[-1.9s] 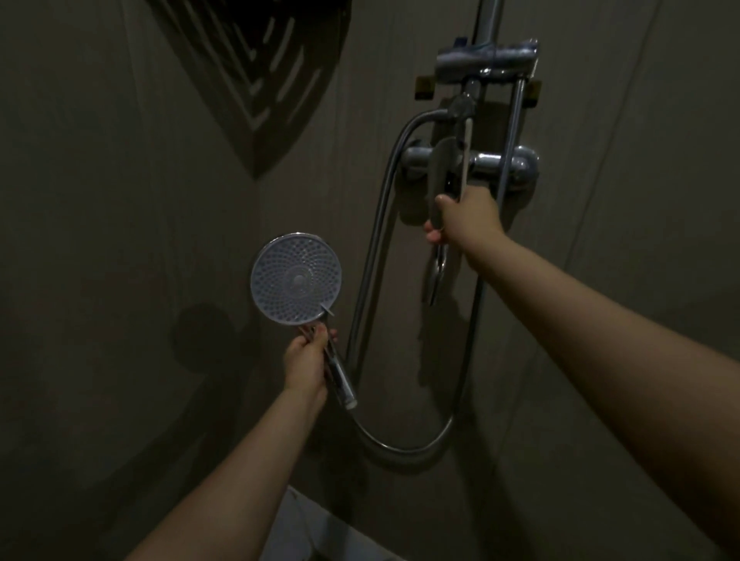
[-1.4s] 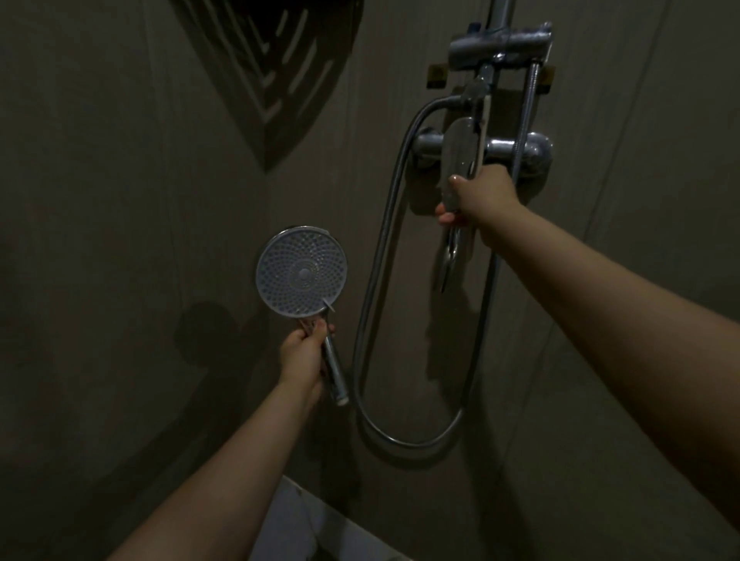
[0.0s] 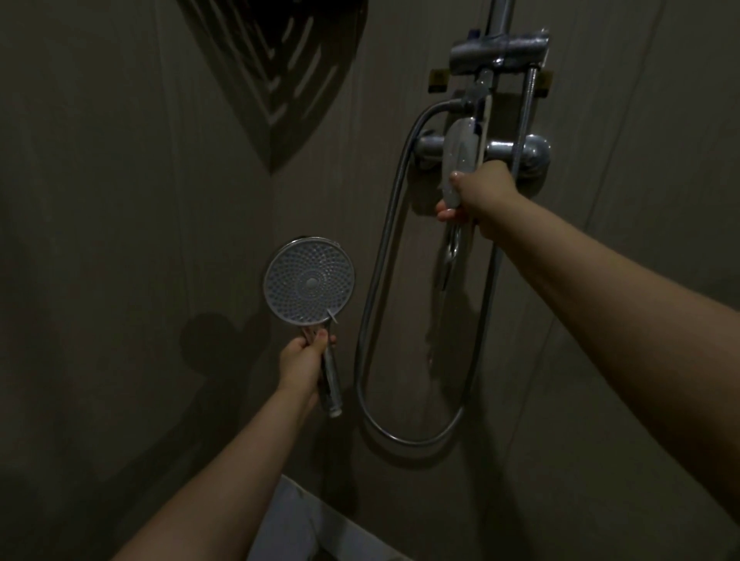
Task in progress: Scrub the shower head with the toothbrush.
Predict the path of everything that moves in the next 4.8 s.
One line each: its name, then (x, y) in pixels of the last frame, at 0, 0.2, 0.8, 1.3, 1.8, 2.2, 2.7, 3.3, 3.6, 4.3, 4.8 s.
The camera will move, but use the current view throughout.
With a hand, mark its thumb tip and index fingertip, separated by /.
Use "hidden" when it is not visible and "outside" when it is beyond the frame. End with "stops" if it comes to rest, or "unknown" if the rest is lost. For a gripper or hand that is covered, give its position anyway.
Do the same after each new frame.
round chrome handheld shower head: (310, 283) (310, 285) (311, 291) (312, 294) (311, 296) (310, 292) (298, 277) (206, 82) outside outside outside
white toothbrush: (482, 145) (487, 154) (469, 315) (472, 319) (471, 318) (442, 265) (433, 206) (351, 53) outside outside outside
chrome faucet lever: (460, 161) (460, 161) (462, 161) (462, 161) (462, 161) (462, 161) (459, 165) (472, 124) stops
left hand: (324, 331)/(331, 337) (323, 333)/(331, 339) (323, 340)/(330, 346) (323, 342)/(330, 347) (322, 345)/(330, 349) (321, 340)/(329, 346) (309, 327)/(319, 333) (238, 149)/(251, 146) outside outside outside
right hand: (452, 175)/(462, 181) (462, 169)/(457, 181) (470, 313)/(486, 332) (477, 322)/(478, 322) (476, 321)/(478, 323) (445, 273)/(449, 280) (434, 216)/(435, 224) (358, 63)/(352, 70) outside outside outside

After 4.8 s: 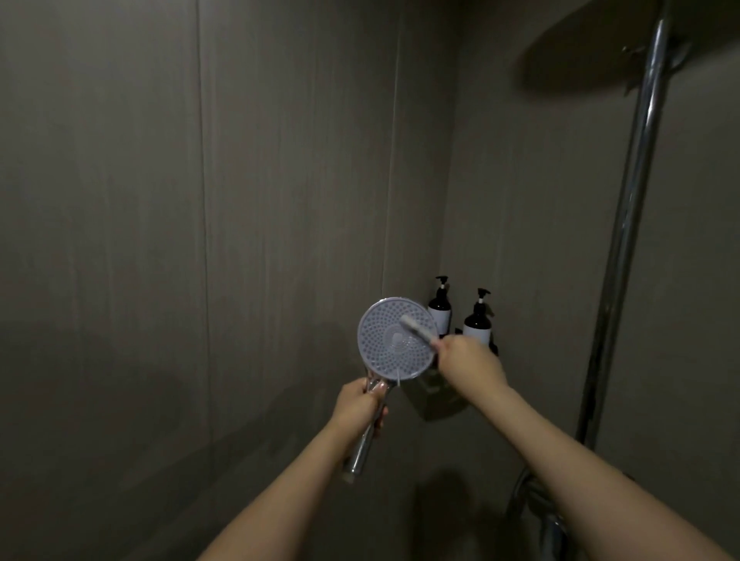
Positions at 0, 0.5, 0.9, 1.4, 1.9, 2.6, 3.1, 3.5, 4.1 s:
round chrome handheld shower head: (398, 341) (405, 347) (422, 348) (434, 336) (434, 334) (430, 294) (435, 296) stops
white toothbrush: (431, 338) (433, 368) (441, 369) (451, 371) (455, 342) (450, 319) (478, 312) (463, 326) (493, 299)
left hand: (386, 383)/(384, 397) (390, 392)/(390, 404) (404, 395)/(404, 408) (415, 381)/(417, 394) (416, 377)/(417, 391) (412, 340)/(413, 352) (417, 344)/(415, 357) (425, 347)/(426, 361) (420, 340)/(417, 355)
right hand: (436, 341)/(435, 363) (450, 359)/(454, 382) (466, 385)/(470, 410) (468, 360)/(470, 385) (455, 347)/(457, 369) (470, 310)/(468, 325) (485, 317)/(488, 337) (468, 325)/(477, 344) (493, 304)/(498, 317)

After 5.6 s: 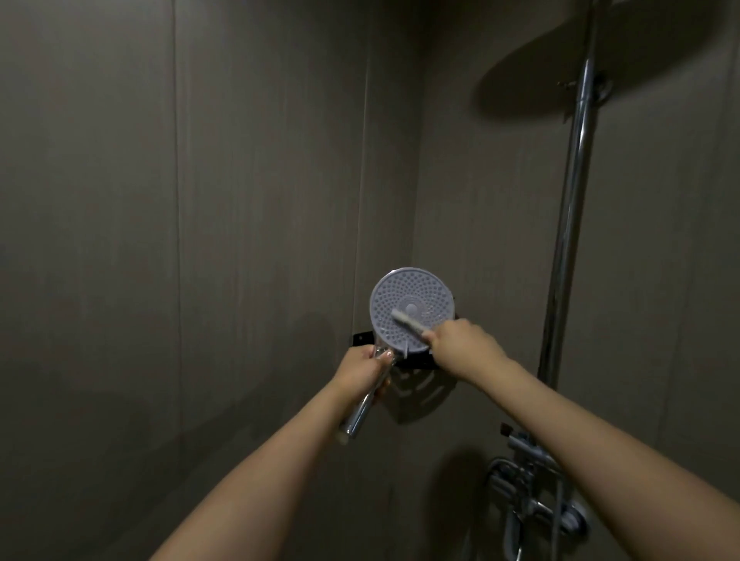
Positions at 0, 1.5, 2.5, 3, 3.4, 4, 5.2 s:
round chrome handheld shower head: (412, 311) (404, 317) (393, 309) (393, 306) (382, 307) (359, 284) (336, 293)
white toothbrush: (422, 330) (415, 362) (407, 374) (400, 355) (387, 423) (400, 418) (393, 403)
left hand: (391, 355)/(387, 367) (369, 334)/(393, 371) (361, 325)/(395, 358) (358, 323)/(395, 354) (350, 328)/(386, 356) (351, 322)/(369, 336) (343, 325)/(360, 341)
right hand: (434, 319)/(437, 335) (424, 356)/(433, 373) (404, 373)/(417, 386) (400, 359)/(412, 377) (386, 416)/(400, 421) (398, 412)/(412, 412) (393, 397)/(403, 395)

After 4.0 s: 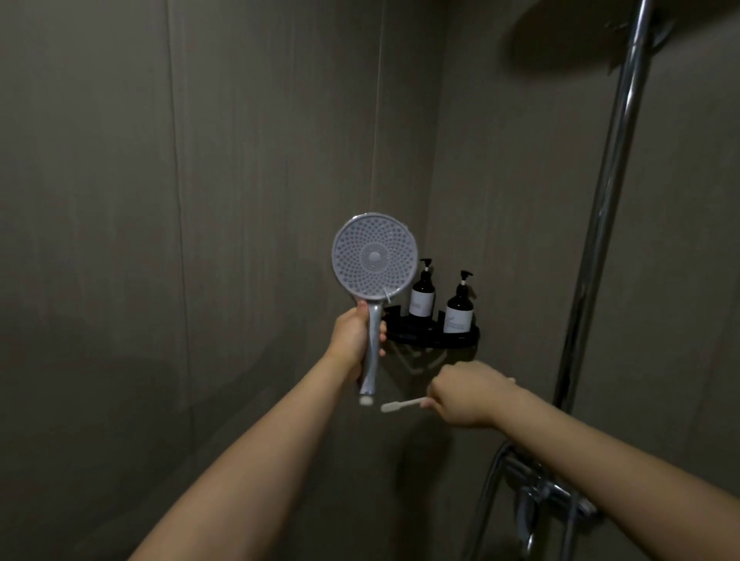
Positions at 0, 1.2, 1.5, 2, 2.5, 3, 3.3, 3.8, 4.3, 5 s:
round chrome handheld shower head: (375, 258) (349, 267) (362, 264) (388, 279) (402, 287) (402, 283) (406, 270) (401, 271) (433, 296) (381, 271)
white toothbrush: (417, 401) (411, 385) (414, 379) (415, 388) (420, 368) (419, 365) (419, 373) (439, 318) (476, 278) (444, 296)
left hand: (366, 299)/(385, 313) (356, 302)/(375, 319) (367, 304)/(386, 321) (376, 321)/(401, 336) (399, 327)/(383, 300) (388, 311)/(396, 312) (397, 302)/(410, 318) (397, 307)/(420, 325) (420, 330)/(428, 350) (376, 305)/(394, 320)
right hand: (416, 395)/(430, 395) (412, 380)/(421, 377) (414, 378)/(429, 389) (417, 381)/(436, 398) (419, 361)/(434, 372) (419, 364)/(439, 384) (417, 372)/(445, 395) (437, 324)/(459, 356) (471, 279)/(471, 305) (450, 295)/(456, 316)

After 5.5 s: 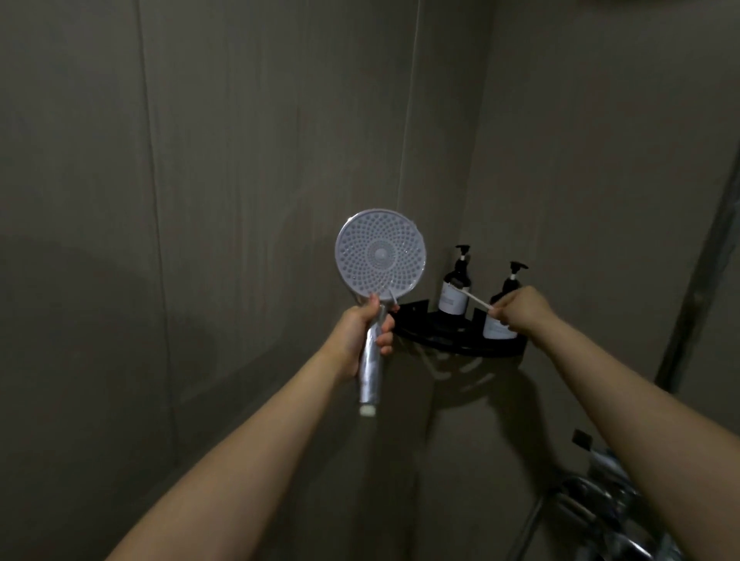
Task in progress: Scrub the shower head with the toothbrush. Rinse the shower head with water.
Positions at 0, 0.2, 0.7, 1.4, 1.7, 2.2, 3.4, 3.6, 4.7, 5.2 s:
round chrome handheld shower head: (380, 256) (388, 242) (403, 246) (412, 257) (442, 332) (538, 477) outside outside outside outside
white toothbrush: (486, 305) (463, 302) (444, 331) (449, 331) (449, 331) (449, 331) hidden hidden hidden hidden
left hand: (378, 293)/(397, 311) (385, 275)/(400, 290) (400, 271)/(414, 283) (409, 285)/(427, 301) (441, 369)/(463, 392) (556, 540)/(574, 544) outside outside outside outside
right hand: (494, 315)/(496, 322) (468, 309)/(471, 316) (439, 326)/(460, 324) (444, 294)/(448, 303) (483, 373)/(480, 382) (586, 524)/(580, 537) outside/(582, 553) outside/(583, 555) outside outside

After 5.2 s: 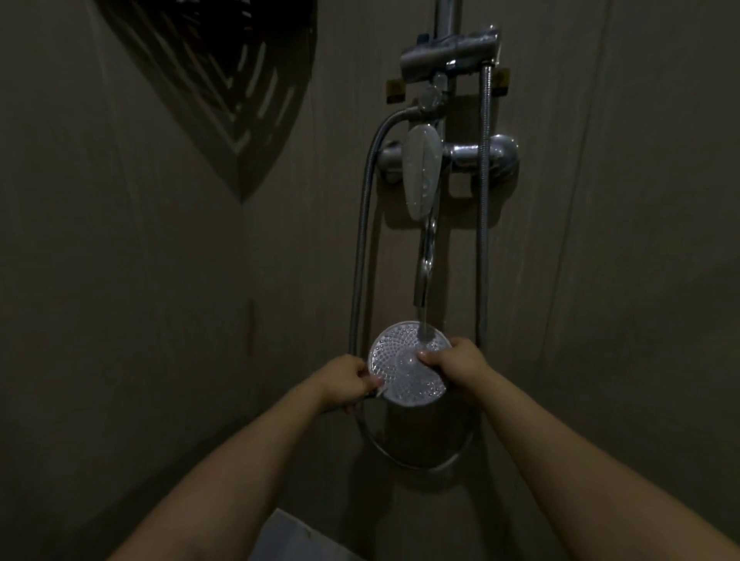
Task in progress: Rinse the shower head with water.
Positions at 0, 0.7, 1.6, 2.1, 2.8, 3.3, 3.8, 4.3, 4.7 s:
round chrome handheld shower head: (409, 363) (411, 373) (410, 373) (402, 375) (354, 373) (364, 352) (389, 349) (428, 356) (417, 351)
left hand: (384, 374)/(376, 386) (396, 366)/(395, 362) (393, 357)/(410, 357) (399, 366)/(396, 356) (346, 354)/(339, 347) (368, 327)/(344, 309) (413, 374)/(369, 316) (405, 338)/(405, 325) (389, 317)/(391, 318)
right hand: (418, 357)/(424, 353) (426, 347)/(429, 351) (398, 347)/(434, 331) (417, 334)/(426, 349) (400, 351)/(410, 357) (394, 398)/(406, 383) (391, 421)/(396, 417) (440, 427)/(447, 423) (439, 415)/(443, 401)

